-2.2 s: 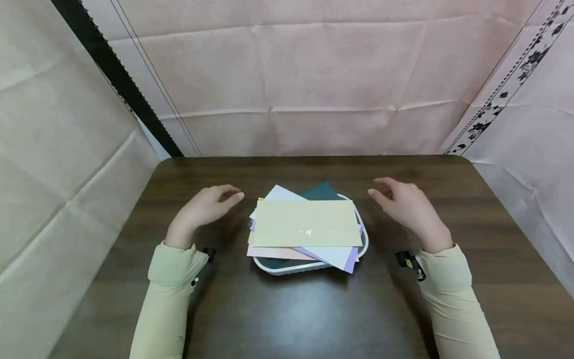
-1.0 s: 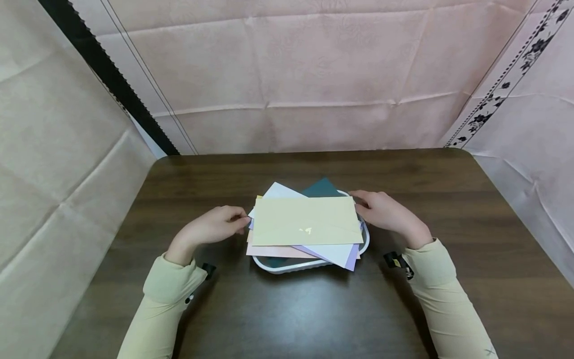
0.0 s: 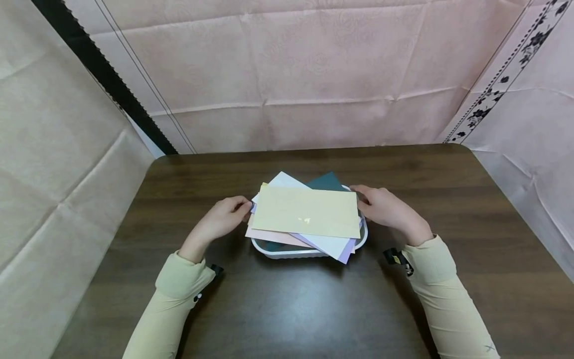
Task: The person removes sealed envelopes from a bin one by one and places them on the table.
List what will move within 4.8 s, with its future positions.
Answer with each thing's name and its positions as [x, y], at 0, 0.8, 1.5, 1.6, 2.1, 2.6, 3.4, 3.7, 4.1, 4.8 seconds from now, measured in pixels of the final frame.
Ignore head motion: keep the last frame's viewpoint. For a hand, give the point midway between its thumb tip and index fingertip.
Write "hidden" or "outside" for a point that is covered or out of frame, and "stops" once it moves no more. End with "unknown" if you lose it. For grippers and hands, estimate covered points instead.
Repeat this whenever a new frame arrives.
cream envelope: [307, 211] [307, 211] [307, 211] [307, 211] [307, 211] [307, 211] [308, 211] [308, 214] [307, 216] [322, 199]
right hand: [350, 196] [351, 195] [354, 190] [353, 190] [351, 193] [346, 202] [349, 202] [344, 203] [347, 201] [364, 185]

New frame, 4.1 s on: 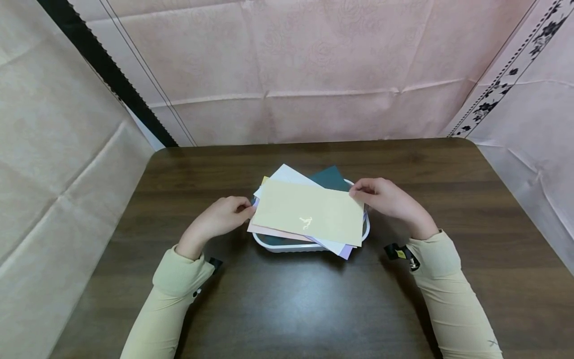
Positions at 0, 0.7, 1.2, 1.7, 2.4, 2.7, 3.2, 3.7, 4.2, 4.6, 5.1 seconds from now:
cream envelope: [309, 211] [325, 194] [357, 170] [379, 162] [410, 161] [412, 170] [400, 187] [395, 192] [391, 196] stops
right hand: [350, 196] [367, 180] [400, 166] [425, 162] [457, 167] [461, 174] [445, 186] [438, 195] [426, 206] [424, 217] [424, 218]

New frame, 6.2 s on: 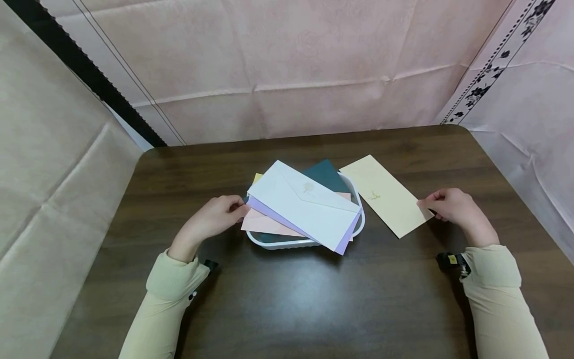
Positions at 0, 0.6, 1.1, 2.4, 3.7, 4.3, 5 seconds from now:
white envelope: [305, 204] [305, 204] [305, 204] [305, 205] [308, 204] [307, 199] [314, 193]
left hand: [246, 214] [246, 214] [246, 213] [252, 229] [245, 239] stops
right hand: [421, 204] [394, 181] [340, 169] [302, 190] [306, 190] [305, 183] [311, 177]

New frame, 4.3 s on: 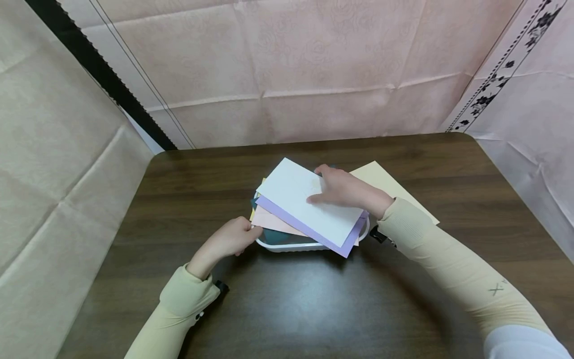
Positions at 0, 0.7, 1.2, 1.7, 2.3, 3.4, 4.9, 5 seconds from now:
white envelope: [312, 201] [319, 196] [338, 185] [374, 168] [434, 156] [449, 158] [434, 171] [434, 170]
right hand: [310, 186] [316, 181] [338, 170] [376, 156] [437, 148] [454, 154] [438, 159] [438, 159]

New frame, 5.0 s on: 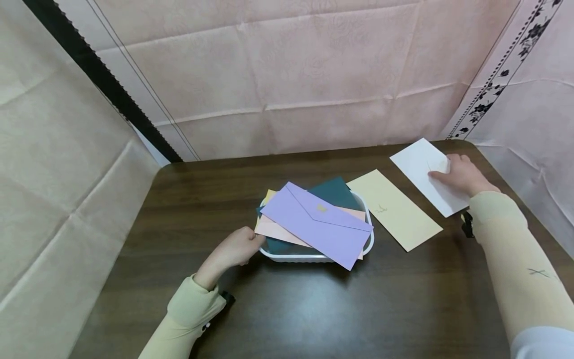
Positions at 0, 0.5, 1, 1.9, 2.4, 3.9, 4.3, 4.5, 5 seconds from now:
white envelope: [433, 177] [430, 177] [426, 178] [420, 177] stops
right hand: [438, 165] [435, 167] [431, 169] [424, 171] [414, 159] [319, 190] [313, 208] [311, 219] [306, 225]

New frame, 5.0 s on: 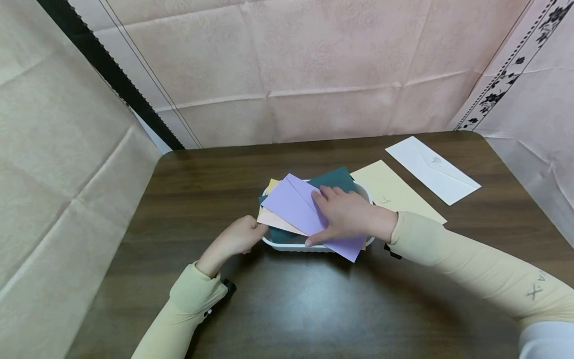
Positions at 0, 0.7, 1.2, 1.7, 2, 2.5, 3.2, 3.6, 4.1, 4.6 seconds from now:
purple envelope: [318, 216] [320, 215] [322, 213] [338, 208] [355, 205] [411, 204] [508, 204] [514, 206] [521, 226] [517, 241]
right hand: [309, 217] [307, 215] [309, 213] [324, 209] [340, 207] [394, 201] [490, 197] [499, 198] [505, 216] [500, 229]

